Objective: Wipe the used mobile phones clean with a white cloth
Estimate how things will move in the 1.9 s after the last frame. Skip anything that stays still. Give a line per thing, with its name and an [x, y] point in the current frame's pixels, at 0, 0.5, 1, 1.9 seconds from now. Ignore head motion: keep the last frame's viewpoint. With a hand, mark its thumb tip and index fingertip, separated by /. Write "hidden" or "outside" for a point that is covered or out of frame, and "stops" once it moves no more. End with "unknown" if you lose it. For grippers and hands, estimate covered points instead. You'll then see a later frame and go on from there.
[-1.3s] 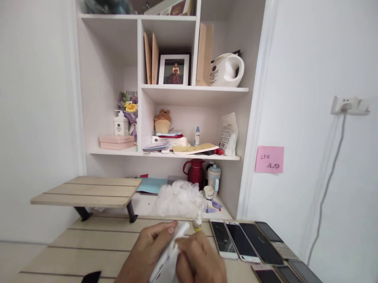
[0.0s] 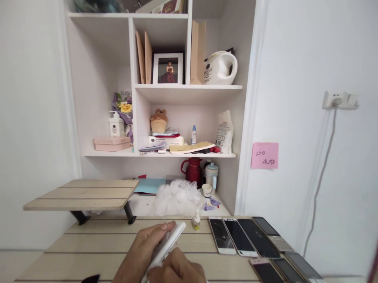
white smartphone: [165, 252] [165, 252] [164, 258] [174, 243]
left hand: [167, 226]/[175, 228] [170, 226]/[178, 229] [170, 242]/[178, 233] [180, 254]/[189, 231]

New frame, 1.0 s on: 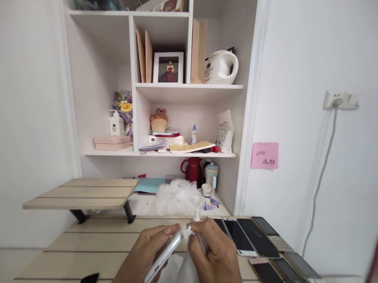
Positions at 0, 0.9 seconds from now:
white smartphone: [164, 257] [173, 242]
left hand: [170, 241]/[178, 233] [180, 253]/[188, 230]

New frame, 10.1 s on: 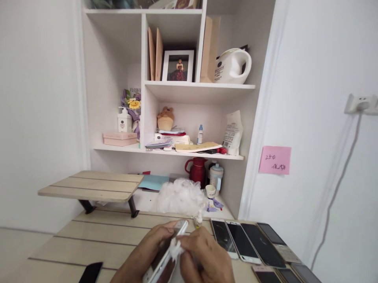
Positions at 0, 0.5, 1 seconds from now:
white cloth: [175, 255] [173, 260] [184, 257]
right hand: [189, 253]/[176, 253] [184, 258]/[172, 260] [195, 247]/[185, 245]

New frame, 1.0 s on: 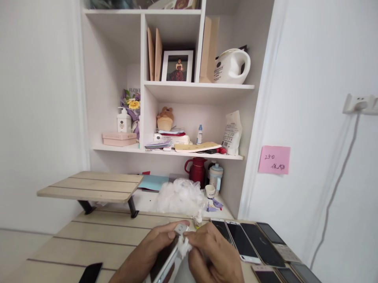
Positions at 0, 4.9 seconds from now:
left hand: [180, 231]/[187, 228] [173, 230]/[181, 222]

